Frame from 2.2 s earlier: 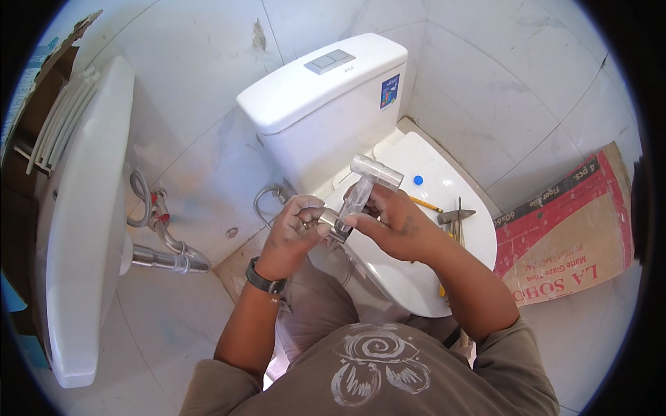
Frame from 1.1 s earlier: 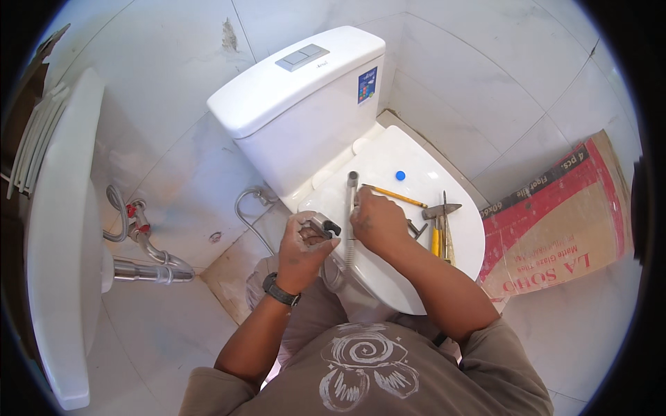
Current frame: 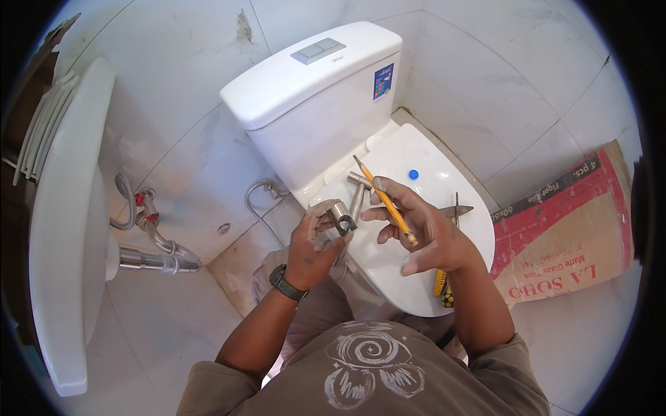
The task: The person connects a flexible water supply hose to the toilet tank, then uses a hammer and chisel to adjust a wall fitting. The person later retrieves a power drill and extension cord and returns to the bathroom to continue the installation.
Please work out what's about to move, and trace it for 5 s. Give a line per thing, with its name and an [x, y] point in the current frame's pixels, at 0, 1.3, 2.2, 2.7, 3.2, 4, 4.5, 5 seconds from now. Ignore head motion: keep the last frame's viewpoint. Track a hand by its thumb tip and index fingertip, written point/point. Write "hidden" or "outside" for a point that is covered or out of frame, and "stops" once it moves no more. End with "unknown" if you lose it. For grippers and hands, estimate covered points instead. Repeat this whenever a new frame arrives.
chrome and black sprayer holder: [342, 217] [352, 225] [350, 225] [351, 225] [351, 226] [352, 228] [351, 231] [233, 180]
yellow pencil: [386, 201] [417, 219] [416, 218] [415, 215] [414, 213] [417, 216] [408, 221] [417, 224]
left hand: [348, 240]/[333, 203] [354, 246]/[347, 206] [352, 248]/[345, 206] [352, 248]/[345, 206] [352, 247]/[344, 206] [354, 251]/[345, 210] [352, 252]/[344, 211] [248, 190]/[225, 164]
right hand: [390, 246]/[379, 186] [370, 220]/[368, 216] [368, 220]/[365, 218] [368, 220]/[361, 215] [367, 216]/[365, 214] [369, 218]/[367, 219] [363, 223]/[361, 221] [385, 214]/[382, 209]

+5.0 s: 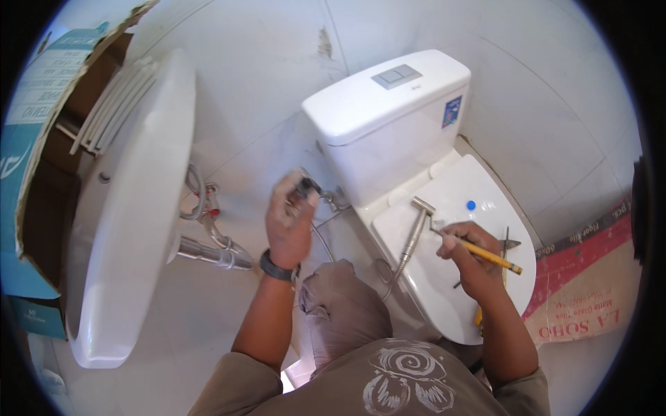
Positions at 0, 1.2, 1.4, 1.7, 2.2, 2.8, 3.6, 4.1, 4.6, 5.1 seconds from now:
chrome bidet sprayer with hose: [418, 222] [412, 219] [391, 201] [380, 208] [379, 199] [378, 204] [283, 148] [237, 79] [243, 79] [237, 81]
chrome and black sprayer holder: [306, 189] [325, 210] [340, 224] [350, 225] [367, 232] [368, 235] [295, 185] [253, 114] stops
yellow pencil: [481, 253] [474, 229] stops
left hand: [319, 201]/[299, 173] [337, 220]/[327, 198] [343, 232]/[340, 211] [337, 227]/[348, 212] [352, 233]/[361, 218] [354, 238]/[362, 220] [310, 198]/[289, 171] [263, 118]/[248, 104] [252, 126]/[242, 104] [251, 120]/[243, 105]
right hand: [446, 240]/[442, 235] [414, 204]/[423, 197] [407, 198]/[407, 184] [396, 199]/[386, 178] [393, 187]/[389, 164] [392, 192]/[386, 172] [310, 174]/[301, 128] [277, 126]/[287, 112] [252, 121]/[268, 114] [252, 120]/[270, 108]

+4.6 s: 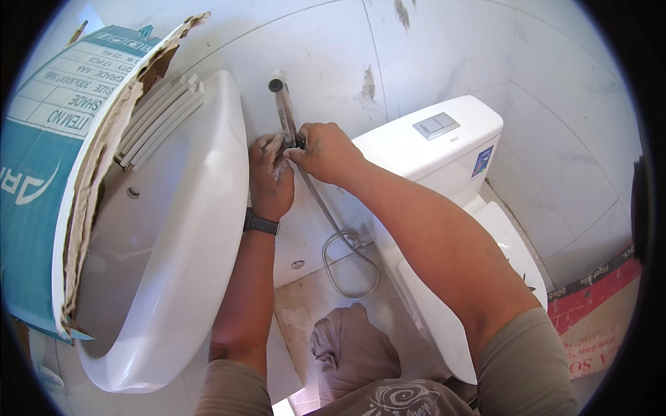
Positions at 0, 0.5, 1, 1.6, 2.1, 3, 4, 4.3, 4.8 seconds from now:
chrome bidet sprayer with hose: [283, 109] [276, 110] [269, 105] [274, 104] [275, 109] [271, 94] [268, 99] stops
left hand: [289, 160]/[282, 136] [288, 153]/[281, 137] [290, 151]/[280, 138] [291, 149]/[280, 137] [288, 150]/[280, 136] [282, 141]/[271, 123] [286, 138]/[275, 120] stops
right hand: [291, 155]/[307, 150] [291, 155]/[309, 144] [283, 134]/[294, 123] [283, 135]/[293, 123] [371, 175]/[377, 155] [517, 302]/[518, 293] [506, 303]/[518, 288] [514, 303]/[526, 288] [514, 305]/[525, 291]

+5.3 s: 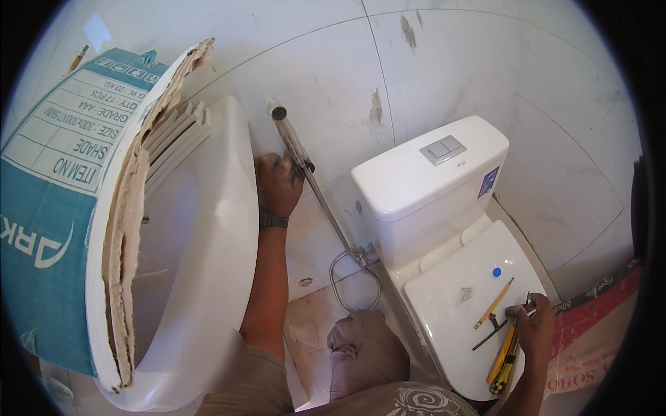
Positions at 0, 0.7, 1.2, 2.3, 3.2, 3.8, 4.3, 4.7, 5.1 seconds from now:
chrome bidet sprayer with hose: [288, 133] [283, 130] [284, 125] [509, 244] [481, 261] stops
chrome and black sprayer holder: [304, 167] [301, 166] [298, 165] [292, 159] [300, 158] [303, 160] stops
yellow pencil: [494, 304] [494, 304] [494, 304] [494, 304] [497, 297] [331, 200] [313, 178] [309, 174] [313, 179]
right hand: [521, 313]/[533, 299] [496, 290]/[504, 278] [291, 146]/[306, 137] [495, 243]/[494, 252] [506, 297]/[507, 290] [339, 221]/[332, 190] [327, 202]/[316, 178] [318, 202]/[311, 182] [329, 213]/[329, 204]

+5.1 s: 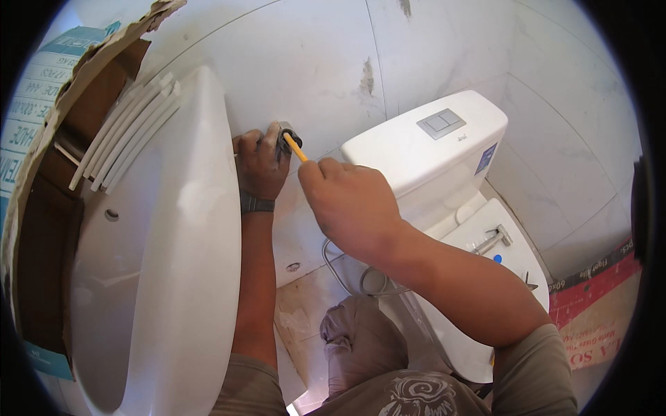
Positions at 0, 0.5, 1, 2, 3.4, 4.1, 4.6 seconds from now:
yellow pencil: [301, 155] [296, 148] [294, 147] [311, 168] [294, 149] [290, 143] [295, 150]
right hand: [320, 193]/[320, 183] [312, 182]/[315, 176] [310, 176]/[314, 174] [319, 188]/[331, 191] [309, 179]/[313, 168] [304, 173]/[308, 162] [303, 161]/[313, 162]

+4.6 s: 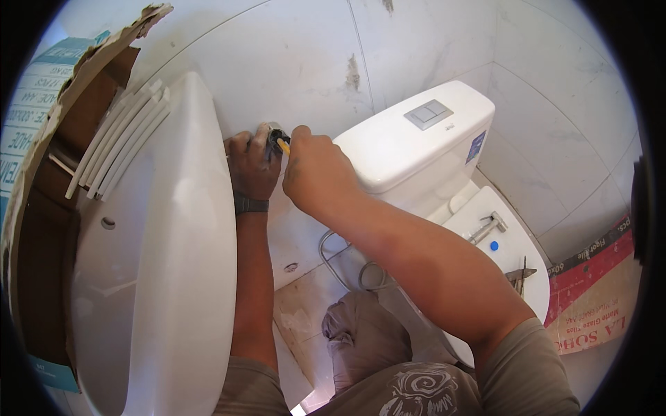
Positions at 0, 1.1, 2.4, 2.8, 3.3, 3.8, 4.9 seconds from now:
chrome and black sprayer holder: [277, 139] [386, 283] [463, 279] [463, 282] [467, 280] [466, 281] [469, 286]
yellow pencil: [285, 148] [418, 297] [498, 277] [514, 273] stops
thin metal chisel rod: [523, 277] [523, 277] [523, 277] [523, 277] [523, 277] [523, 277] [539, 281]
left hand: [275, 143]/[266, 124] [380, 286]/[386, 271] [461, 290]/[461, 273] [466, 293]/[460, 275] [469, 291]/[467, 273] [474, 289]/[474, 271] [468, 321]/[474, 297]
right hand: [294, 159]/[304, 160] [410, 298]/[411, 291] [491, 263]/[496, 254] [479, 293]/[479, 273] [509, 320]/[527, 301] [498, 316]/[522, 300] [523, 302]/[530, 288]

